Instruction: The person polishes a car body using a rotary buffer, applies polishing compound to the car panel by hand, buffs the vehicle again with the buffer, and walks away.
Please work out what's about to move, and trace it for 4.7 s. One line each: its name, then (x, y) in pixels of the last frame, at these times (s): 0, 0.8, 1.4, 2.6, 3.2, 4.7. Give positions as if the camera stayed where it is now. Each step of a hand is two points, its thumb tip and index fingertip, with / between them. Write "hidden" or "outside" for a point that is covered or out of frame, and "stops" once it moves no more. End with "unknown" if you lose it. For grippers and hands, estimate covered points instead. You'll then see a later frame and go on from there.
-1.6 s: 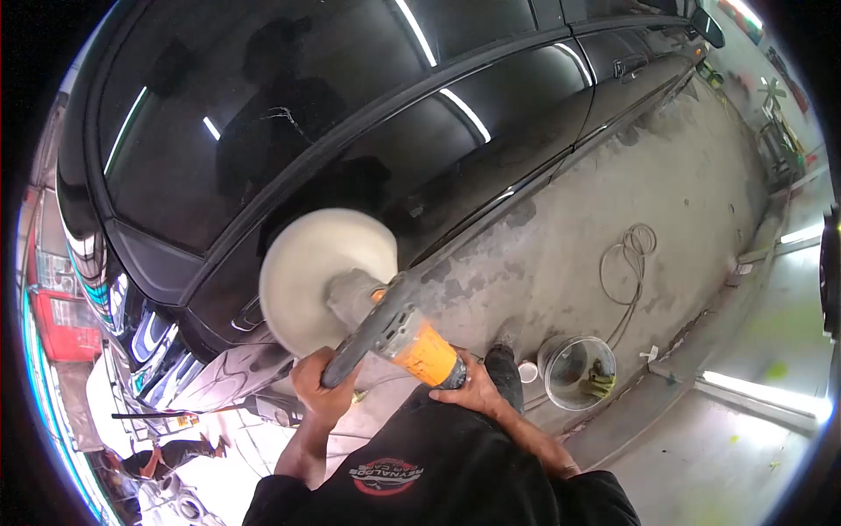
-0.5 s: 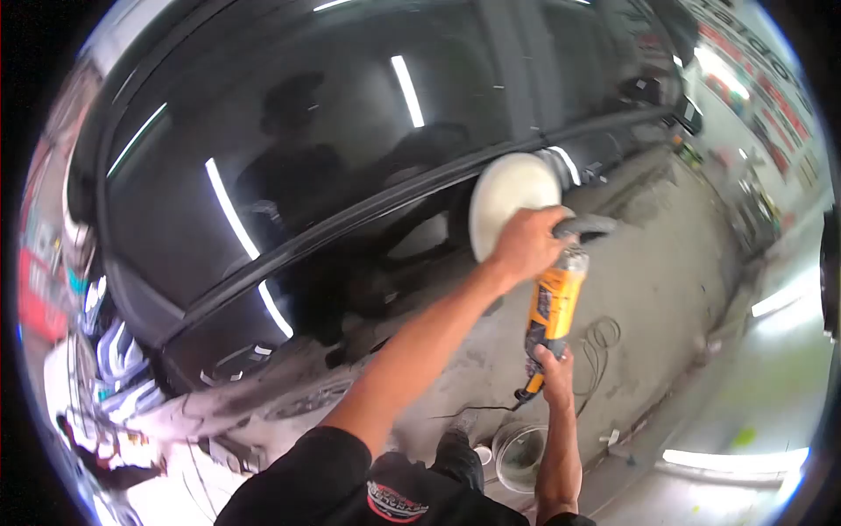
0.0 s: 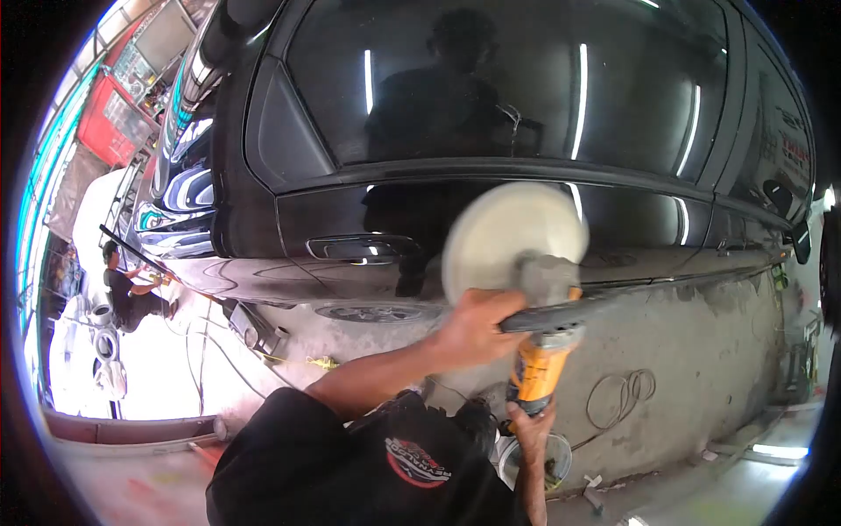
orange rotary buffer with white pad: (541, 300) (471, 300) (512, 296) (513, 315) (662, 289) (620, 311)
left hand: (528, 332)/(524, 312) (435, 332)/(418, 322) (473, 320)/(453, 318) (505, 336)/(498, 330) (683, 287)/(682, 277) (646, 322)/(648, 314)
right hand: (508, 403)/(534, 381) (463, 406)/(500, 379) (515, 422)/(555, 392) (469, 402)/(497, 379) (604, 360)/(606, 352) (561, 373)/(563, 360)

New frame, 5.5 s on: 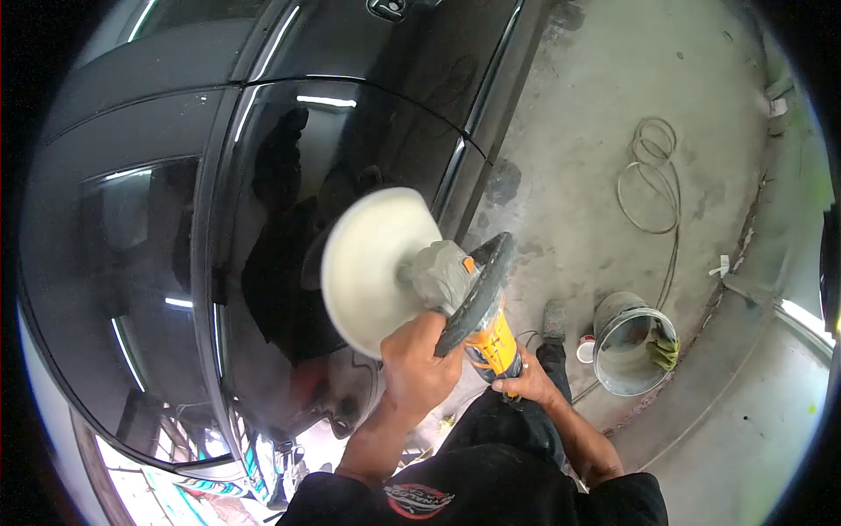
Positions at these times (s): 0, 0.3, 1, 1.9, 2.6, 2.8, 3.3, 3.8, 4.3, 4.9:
orange rotary buffer with white pad: (453, 289) (462, 241) (481, 252) (488, 292) (512, 308) (513, 313) stops
left hand: (461, 327)/(447, 329) (464, 278)/(453, 280) (508, 264)/(496, 257) (496, 310)/(478, 318) (507, 328)/(489, 333) (508, 325)/(488, 333) (503, 326)/(487, 331) (507, 324)/(499, 320) (507, 326)/(498, 322) (511, 335)/(501, 331)
right hand: (492, 385)/(496, 343) (500, 347)/(507, 303) (486, 370)/(482, 337) (519, 383)/(527, 350) (569, 382)/(563, 359) (570, 390)/(564, 366) (572, 390)/(561, 369) (573, 393)/(567, 375) (571, 390)/(562, 376) (551, 407)/(561, 370)

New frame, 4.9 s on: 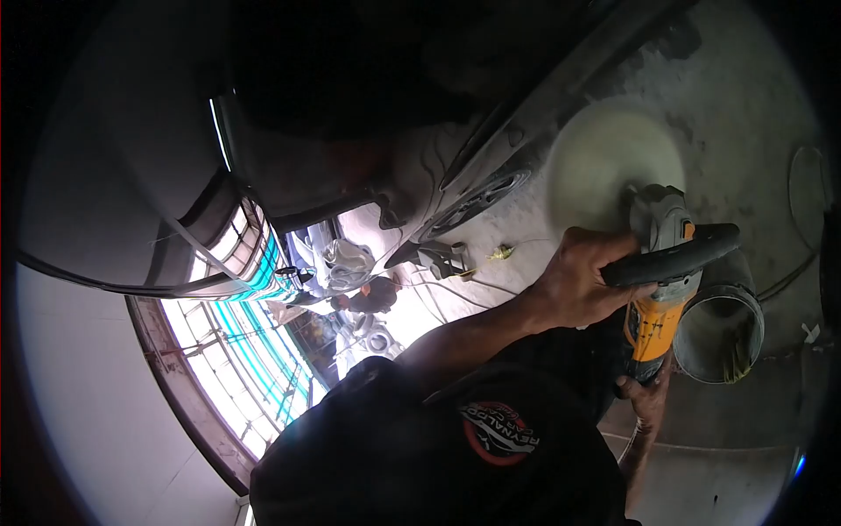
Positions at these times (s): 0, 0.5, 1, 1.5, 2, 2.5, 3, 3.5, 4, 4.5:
orange rotary buffer with white pad: (657, 239) (659, 233) (641, 226) (651, 177) (642, 91) outside (655, 79) (652, 7) (664, 119) (677, 196)
left hand: (649, 289)/(638, 268) (638, 307)/(621, 290) (595, 316)/(583, 281) (586, 262)/(548, 249) (525, 188)/(486, 154) (438, 116)/(375, 85) (534, 191)/(478, 163) (489, 104)/(429, 95) (581, 230)/(542, 209) (639, 281)/(615, 268)
right hand: (616, 379)/(657, 335) (628, 368)/(668, 333) (641, 360)/(689, 314) (663, 354)/(729, 302) (666, 343)/(755, 285) (652, 348)/(752, 297) (671, 347)/(747, 304) (669, 342)/(757, 302) (674, 348)/(739, 296) (687, 349)/(732, 298)

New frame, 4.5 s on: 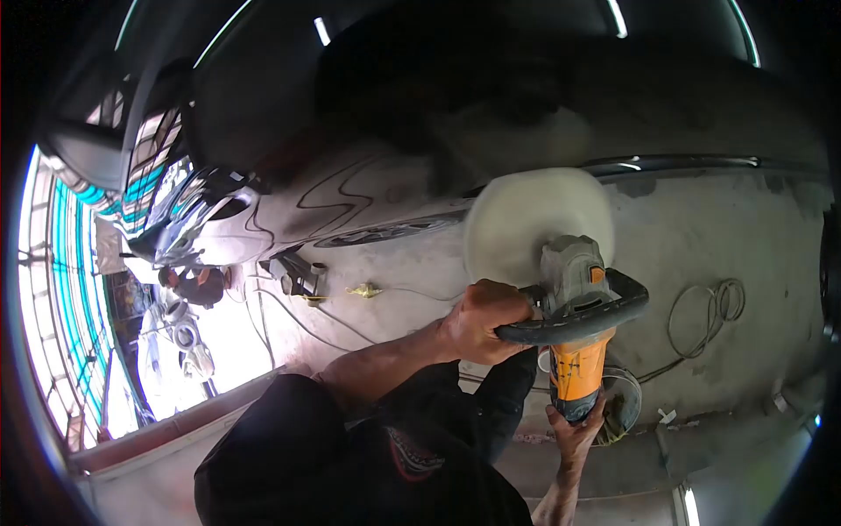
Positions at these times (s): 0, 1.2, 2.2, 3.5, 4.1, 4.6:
orange rotary buffer with white pad: (573, 287) (558, 318) (599, 294) (685, 308) (454, 355) (425, 396)
left hand: (535, 339)/(520, 325) (533, 387)/(522, 376) (595, 384)/(583, 371) (644, 412)/(649, 399) (392, 440)/(378, 435) (360, 447)/(339, 446)
right hand: (550, 408)/(594, 374) (556, 408)/(596, 380) (556, 389)/(599, 360) (610, 410)/(653, 383) (482, 443)/(539, 412) (473, 463)/(542, 426)

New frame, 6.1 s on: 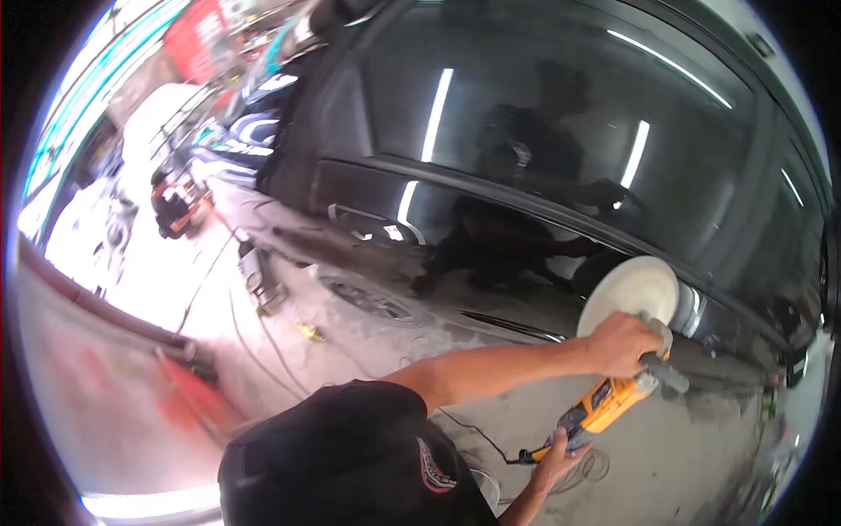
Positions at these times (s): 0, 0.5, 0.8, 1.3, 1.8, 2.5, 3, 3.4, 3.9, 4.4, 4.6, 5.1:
orange rotary buffer with white pad: (637, 352) (418, 281) (302, 241) (240, 211) (253, 168) (250, 208) (220, 198) (213, 213) (257, 240) (286, 258) stops
left hand: (641, 362)/(646, 351) (375, 292)/(364, 286) (263, 244)/(256, 248) (211, 220)/(210, 220) (218, 178)/(212, 180) (220, 224)/(215, 223) (198, 208)/(196, 202) (186, 214)/(185, 213) (219, 235)/(217, 231) (241, 249)/(239, 245) (256, 257)/(253, 253) (252, 266)/(251, 258)
right hand: (562, 429)/(583, 427) (418, 397)/(467, 373) (321, 343)/(360, 316) (257, 286)/(290, 255) (280, 265)/(312, 229) (275, 293)/(305, 258) (224, 258)/(244, 230) (211, 273)/(238, 260) (232, 294)/(261, 302) (254, 313)/(288, 322) (257, 312)/(290, 322) (256, 316)/(282, 321)

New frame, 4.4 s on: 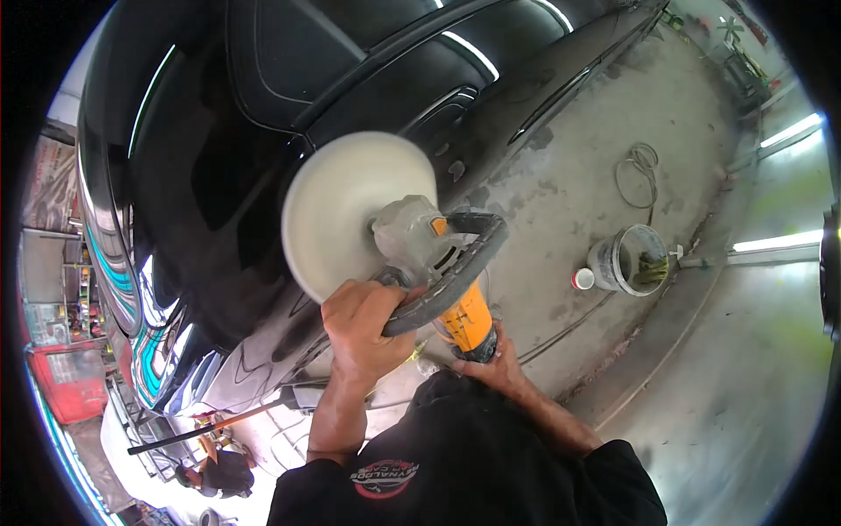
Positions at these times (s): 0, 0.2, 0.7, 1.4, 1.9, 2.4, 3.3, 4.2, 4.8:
orange rotary buffer with white pad: (423, 252) (453, 221) (448, 234) (424, 286) (403, 312) (421, 309) (478, 272) (520, 226) (472, 271)
left hand: (402, 303)/(400, 299) (447, 261)/(445, 256) (460, 275)/(455, 262) (427, 327)/(420, 320) (410, 344)/(405, 337) (437, 325)/(434, 315) (506, 256)/(507, 253) (542, 211)/(542, 205) (501, 282)/(499, 280)
right hand: (456, 363)/(477, 318) (475, 343)/(493, 303) (465, 358)/(480, 321) (461, 391)/(472, 359) (439, 406)/(449, 380) (440, 398)/(447, 375) (480, 344)/(475, 340) (512, 292)/(512, 290) (478, 360)/(483, 340)

